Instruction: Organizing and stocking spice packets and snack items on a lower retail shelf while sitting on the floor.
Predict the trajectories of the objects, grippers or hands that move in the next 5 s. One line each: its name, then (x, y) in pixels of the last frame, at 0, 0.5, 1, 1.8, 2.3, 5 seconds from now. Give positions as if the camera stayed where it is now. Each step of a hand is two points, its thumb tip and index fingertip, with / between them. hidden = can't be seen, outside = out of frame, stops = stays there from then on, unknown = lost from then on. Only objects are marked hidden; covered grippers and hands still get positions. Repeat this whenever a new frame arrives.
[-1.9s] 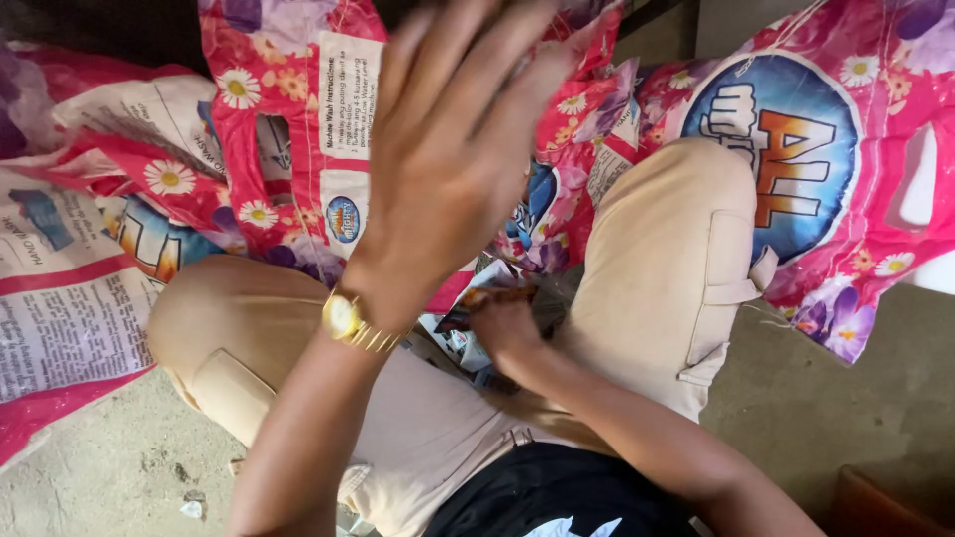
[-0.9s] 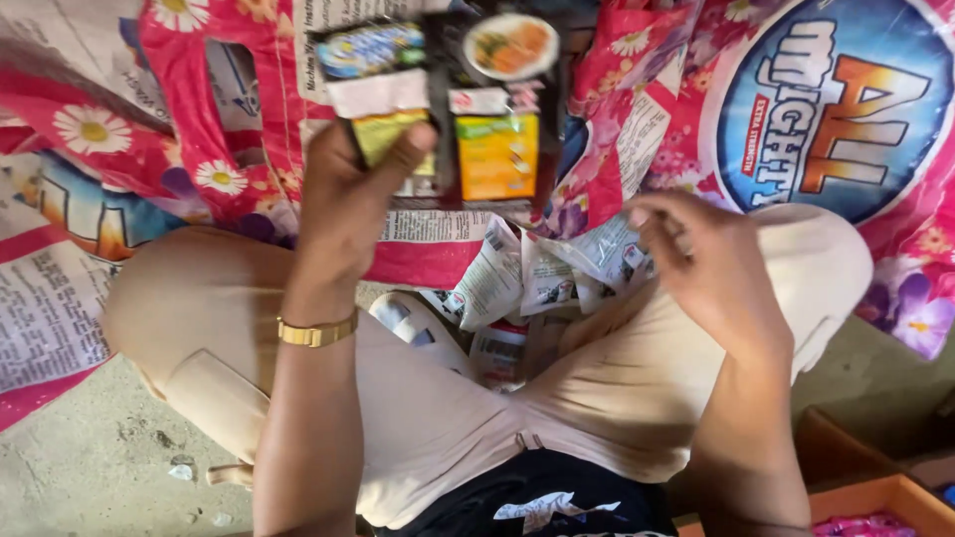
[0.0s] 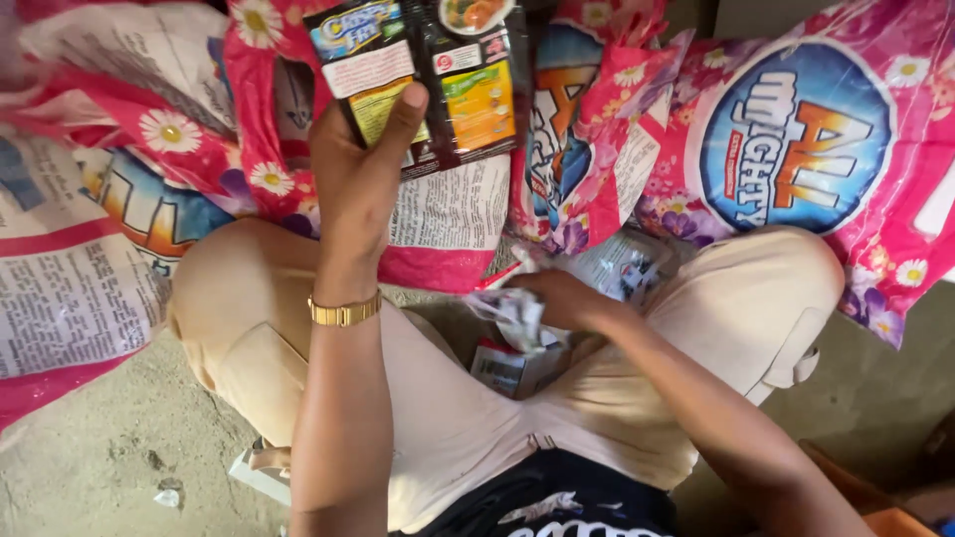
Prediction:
black Crispy Fry seasoning packet: (418, 82) (332, 100) (363, 124) stops
white black pepper pouch: (507, 313) (500, 156) hidden hidden hidden hidden
white black pepper pouch: hidden (580, 314) (604, 276) (669, 174) (596, 226) (554, 236)
left hand: (416, 98)/(410, 81) (310, 97)/(243, 71) (597, 283)/(601, 272) (613, 236)/(598, 187) (602, 155)/(579, 118) unknown
right hand: (532, 319)/(503, 290) (553, 209)/(562, 173) (594, 288)/(618, 238) (749, 288)/(764, 197) (627, 288)/(626, 184) (659, 346)/(658, 300)

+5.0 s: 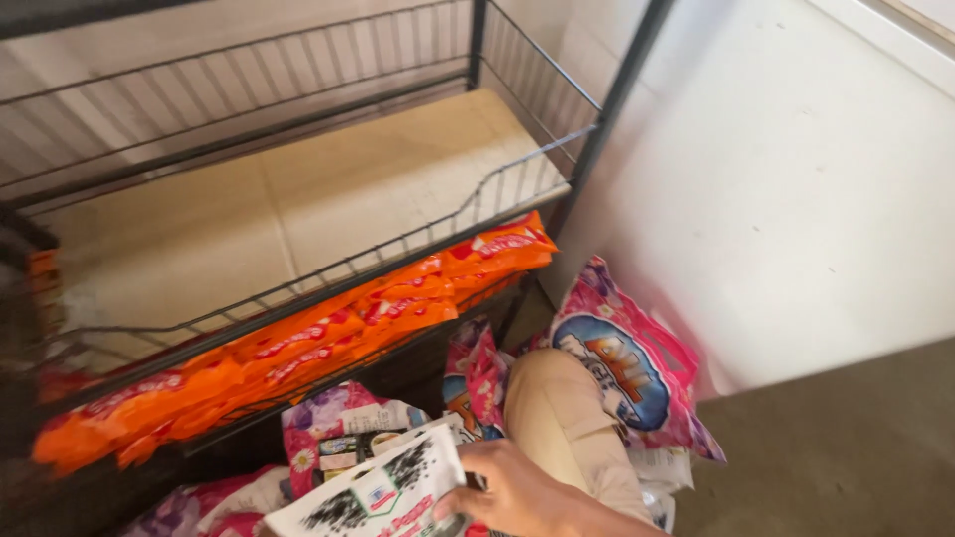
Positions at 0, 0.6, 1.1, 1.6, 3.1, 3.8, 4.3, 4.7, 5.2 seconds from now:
white black pepper pouch: (392, 502) (392, 502) (392, 502) (392, 502) (392, 502) (392, 502) (392, 502) (415, 482) (415, 481)
white black pepper pouch: (380, 492) outside hidden hidden outside outside outside stops
right hand: (439, 508)/(435, 490) (306, 298)/(313, 282) (197, 305)/(184, 281) (222, 297)/(218, 275) (27, 100)/(36, 76) (95, 153)/(112, 126) unknown

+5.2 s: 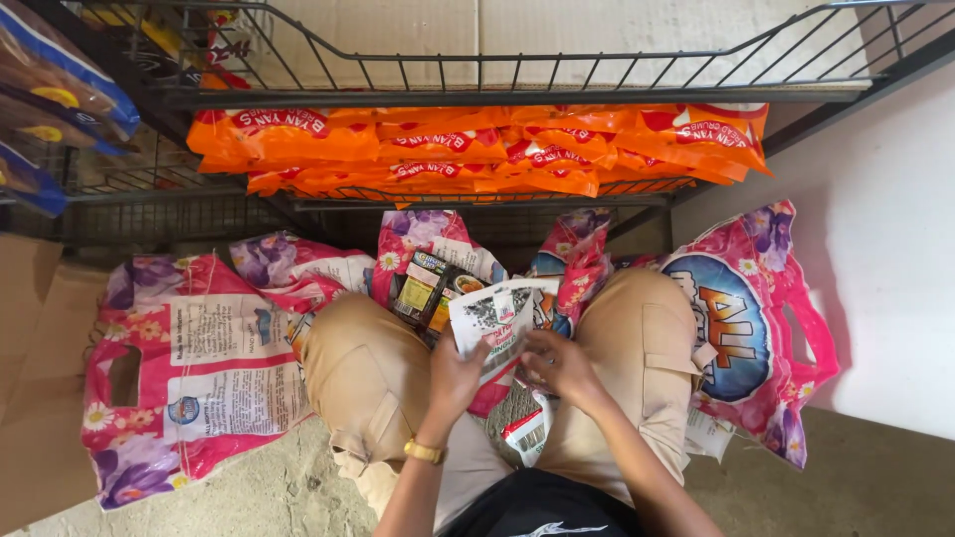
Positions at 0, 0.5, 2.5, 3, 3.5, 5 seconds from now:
white black pepper pouch: (495, 325) (520, 315) outside outside outside outside
left hand: (491, 340)/(477, 320) (489, 329)/(462, 292) unknown
right hand: (527, 359)/(530, 334) (553, 348)/(555, 329) outside outside unknown

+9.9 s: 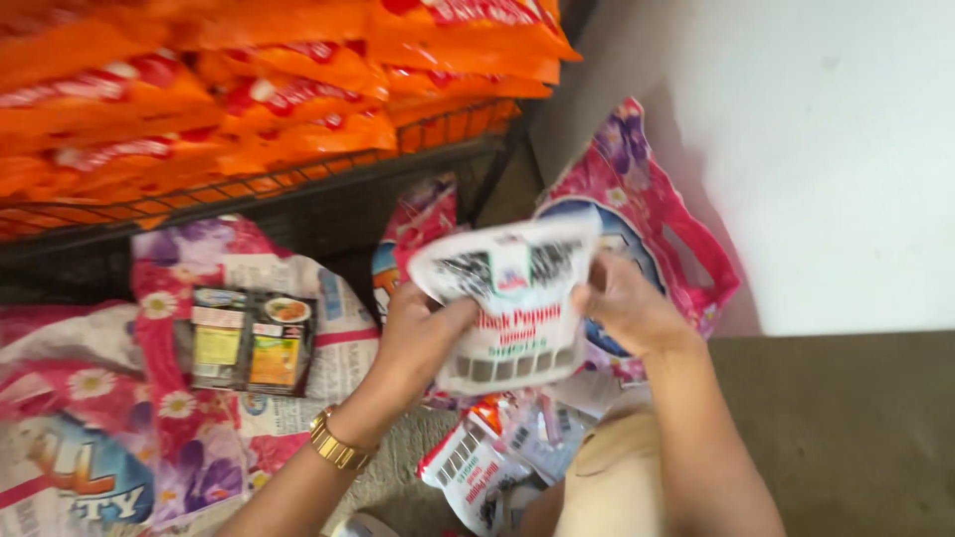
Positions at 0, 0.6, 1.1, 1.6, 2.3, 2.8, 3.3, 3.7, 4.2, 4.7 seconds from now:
white black pepper pouch: (510, 306) (481, 262) (394, 232) hidden hidden hidden hidden hidden hidden hidden
white black pepper pouch: hidden hidden hidden hidden hidden hidden hidden (668, 432) (623, 410) (700, 431)
left hand: (473, 308)/(487, 291) (463, 308)/(460, 283) (372, 246)/(363, 213) unknown
right hand: (569, 298)/(534, 262) (513, 299)/(505, 273) (483, 233)/(481, 200) outside outside outside (344, 294)/(323, 217) (686, 492)/(662, 482) (644, 436)/(633, 441) (760, 453)/(731, 440)

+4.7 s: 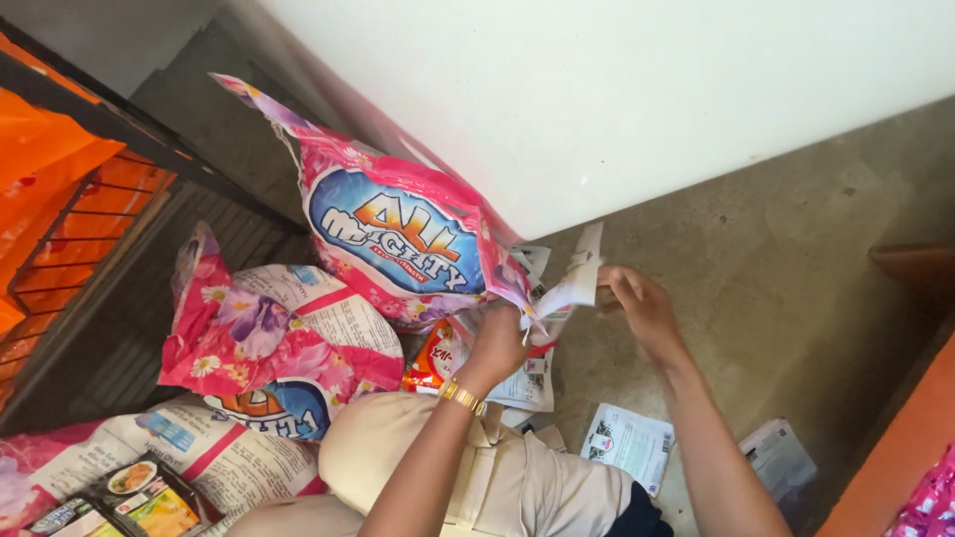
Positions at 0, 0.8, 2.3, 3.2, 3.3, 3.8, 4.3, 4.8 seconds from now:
white black pepper pouch: (567, 286) outside hidden hidden hidden hidden hidden hidden
white black pepper pouch: hidden hidden hidden (511, 335) (503, 337) (463, 377) (385, 390) (364, 400)
left hand: (523, 331)/(524, 317) outside unknown

